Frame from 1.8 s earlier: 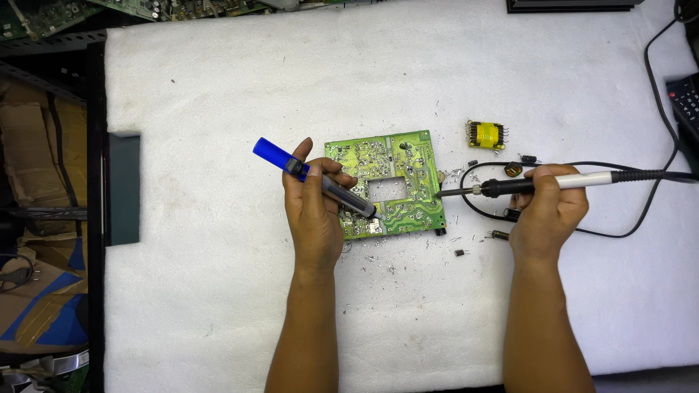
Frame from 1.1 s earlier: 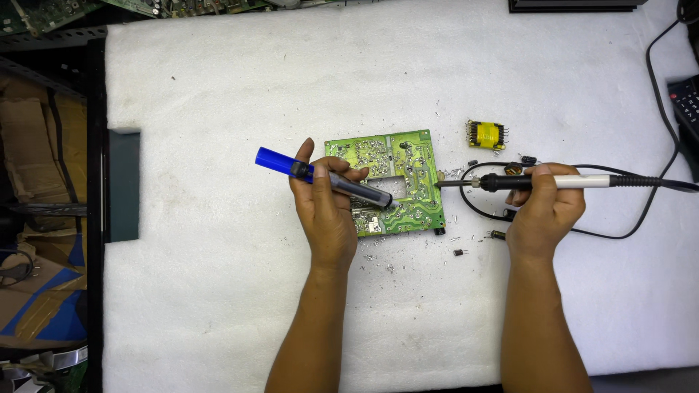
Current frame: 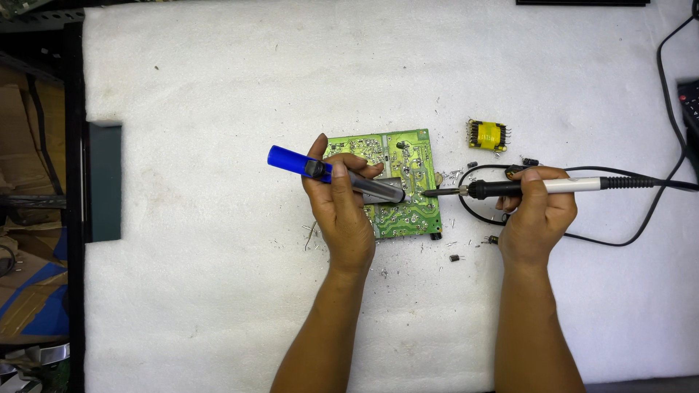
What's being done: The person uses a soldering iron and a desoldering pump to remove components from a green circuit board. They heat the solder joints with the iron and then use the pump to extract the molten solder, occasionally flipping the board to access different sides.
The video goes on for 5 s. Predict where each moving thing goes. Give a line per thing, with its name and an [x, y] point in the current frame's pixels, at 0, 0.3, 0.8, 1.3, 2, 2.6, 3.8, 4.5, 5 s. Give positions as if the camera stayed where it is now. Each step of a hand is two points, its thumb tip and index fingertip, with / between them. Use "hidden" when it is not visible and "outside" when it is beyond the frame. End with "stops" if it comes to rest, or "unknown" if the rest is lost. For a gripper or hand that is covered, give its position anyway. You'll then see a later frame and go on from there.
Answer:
blue and silver desoldering pump: [337, 176] [340, 176] [343, 177] [349, 180] [367, 180] [271, 195] [347, 181] [372, 187] [257, 200]
black and white soldering iron: [532, 188] [532, 188] [531, 187] [527, 191] [551, 187] [545, 184] [527, 196] [550, 193] [521, 197]
left hand: [334, 168]/[322, 141] [339, 169]/[325, 142] [342, 169]/[330, 143] [352, 172]/[336, 145] [376, 174]/[362, 147] [228, 182]/[251, 166] [344, 182]/[337, 151] [383, 184]/[373, 159] [189, 196]/[254, 194]
right hand: [530, 175]/[524, 181] [530, 174]/[523, 180] [530, 174]/[523, 180] [519, 176]/[513, 184] [549, 172]/[539, 179] [537, 166]/[528, 173] [509, 180]/[509, 190] [540, 176]/[532, 183] [501, 184]/[504, 190]

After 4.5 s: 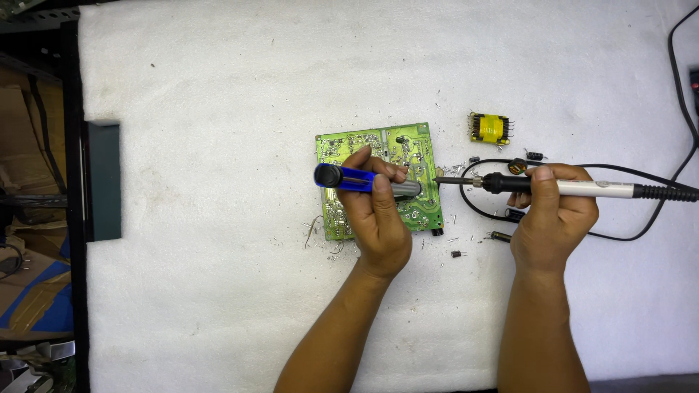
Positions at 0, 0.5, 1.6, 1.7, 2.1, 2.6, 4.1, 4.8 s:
blue and silver desoldering pump: [369, 182] [252, 198] [266, 172] [267, 172] [270, 170] [271, 170] [219, 205] [253, 181]
black and white soldering iron: [554, 187] [523, 191] [467, 199] [467, 199] [461, 199] [456, 201] [489, 189] [452, 204]
left hand: [380, 180]/[370, 154] [183, 194]/[248, 192] [269, 160]/[246, 139] [270, 160]/[248, 138] [273, 159]/[252, 138] [274, 158]/[253, 138] [146, 198]/[217, 198] [245, 167]/[226, 147]
right hand: [543, 169]/[535, 176] [503, 178]/[506, 184] [453, 192]/[447, 192] [454, 192]/[448, 192] [444, 196]/[441, 192] [440, 197]/[437, 194] [474, 181]/[473, 181] [433, 200]/[431, 197]

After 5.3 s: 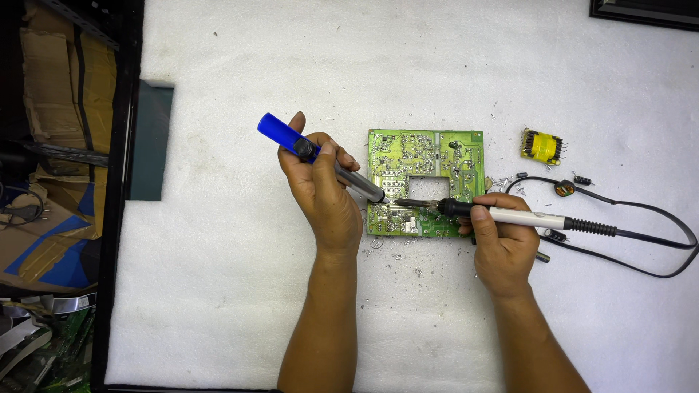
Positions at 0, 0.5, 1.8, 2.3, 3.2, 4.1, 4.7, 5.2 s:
blue and silver desoldering pump: [322, 159] [320, 158] [330, 156] [344, 153] [274, 177] [317, 160] [328, 158] [337, 159]
black and white soldering iron: [496, 214] [493, 211] [492, 207] [521, 201] [503, 210] [497, 212] [491, 217] [497, 208]
left hand: [330, 147]/[302, 121] [335, 151]/[302, 121] [344, 150]/[318, 118] [356, 144]/[343, 117] [249, 166]/[226, 131] [325, 150]/[299, 121] [343, 152]/[315, 121] [352, 152]/[328, 118]
right hand: [479, 208]/[475, 205] [471, 205]/[473, 199] [466, 206]/[468, 196] [497, 194]/[501, 188] [480, 205]/[484, 198] [473, 208]/[473, 202] [467, 210]/[470, 201] [474, 206]/[474, 199]

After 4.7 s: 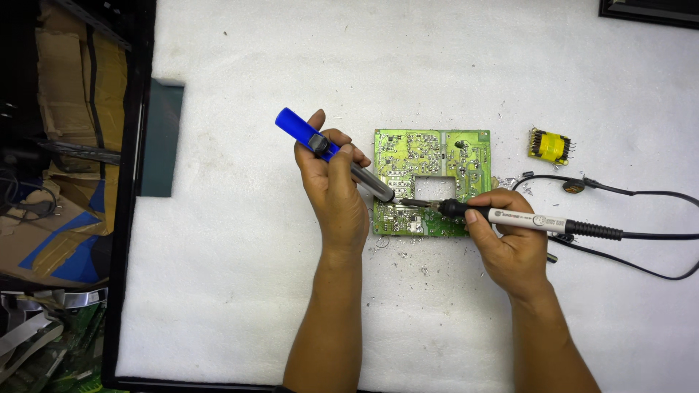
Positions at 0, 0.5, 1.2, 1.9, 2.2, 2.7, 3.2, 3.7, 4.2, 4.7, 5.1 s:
blue and silver desoldering pump: [335, 156] [344, 157] [313, 143] [294, 176] [295, 177] [317, 165] [334, 159] [346, 154] [353, 150] [385, 153] [307, 173]
black and white soldering iron: [498, 216] [504, 208] [553, 198] [510, 209] [510, 209] [507, 210] [507, 209] [504, 211] [503, 215] [578, 195] [598, 198]
left hand: [350, 150]/[322, 120] [360, 151]/[336, 117] [309, 134]/[286, 102] [232, 178]/[307, 182] [241, 164]/[309, 180] [290, 149]/[316, 139] [312, 145]/[336, 134] [352, 146]/[350, 130] [371, 151]/[361, 129] [401, 154]/[399, 132] [263, 165]/[323, 182]
right hand: [473, 209]/[476, 200] [481, 206]/[481, 199] [537, 187]/[531, 184] [487, 204]/[486, 199] [488, 204]/[487, 199] [485, 205]/[485, 201] [484, 204]/[483, 200] [480, 203]/[483, 196] [474, 211]/[479, 201] [559, 186]/[559, 181] [583, 184]/[580, 181]

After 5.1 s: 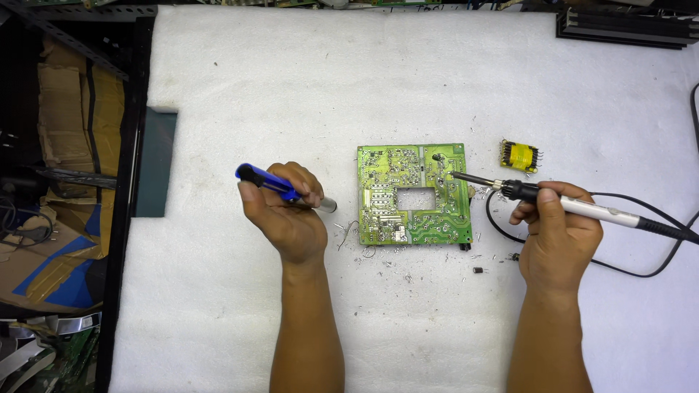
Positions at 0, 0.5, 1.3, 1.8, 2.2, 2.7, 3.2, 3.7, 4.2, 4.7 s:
blue and silver desoldering pump: [287, 189] [276, 182] [303, 170] [300, 173] [304, 174] [278, 209] [353, 211] stops
black and white soldering iron: [561, 203] [561, 202] [522, 190] [511, 186] [525, 197] [558, 268] [554, 269] [552, 268] [557, 268] [563, 266]
left hand: [245, 183]/[303, 197] [250, 176]/[267, 161] [285, 158]/[301, 147] [280, 163]/[293, 152] [288, 162]/[301, 151] [286, 205]/[258, 180] [344, 204]/[351, 182] [356, 204]/[364, 184] [355, 203]/[362, 182] [351, 202]/[358, 181]
right hand: [547, 190]/[545, 188] [548, 189]/[545, 187] [524, 184]/[510, 174] [511, 179]/[499, 168] [532, 191]/[513, 179] [551, 255]/[535, 252] [548, 254]/[535, 255] [542, 253]/[532, 256] [549, 252]/[538, 257] [555, 250]/[543, 255]

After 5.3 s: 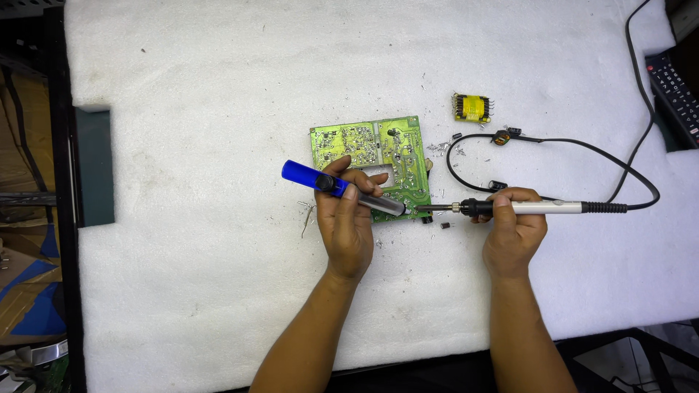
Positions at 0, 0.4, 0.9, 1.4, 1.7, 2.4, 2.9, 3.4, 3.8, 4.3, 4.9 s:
blue and silver desoldering pump: [343, 190] [344, 190] [346, 189] [346, 189] [348, 188] [347, 190] [353, 193] [373, 201] [311, 201] [306, 193] [332, 188]
black and white soldering iron: [517, 207] [525, 207] [517, 204] [521, 203] [520, 203] [456, 158] [452, 156] [555, 184] [533, 190] [530, 188] [520, 185]
left hand: [350, 188]/[345, 160] [348, 189]/[346, 161] [349, 188]/[347, 160] [349, 187]/[347, 159] [353, 188]/[349, 161] [352, 190]/[350, 164] [358, 192]/[357, 167] [385, 204]/[384, 181] [237, 191]/[306, 214] [271, 173]/[285, 152] [317, 177]/[328, 158]
right hand: [502, 194]/[496, 199] [512, 194]/[505, 201] [503, 192]/[497, 198] [509, 190]/[502, 198] [503, 191]/[498, 196] [425, 169]/[424, 172] [424, 168]/[420, 169] [542, 172]/[529, 180] [521, 176]/[509, 186] [523, 173]/[504, 184] [506, 172]/[494, 185]

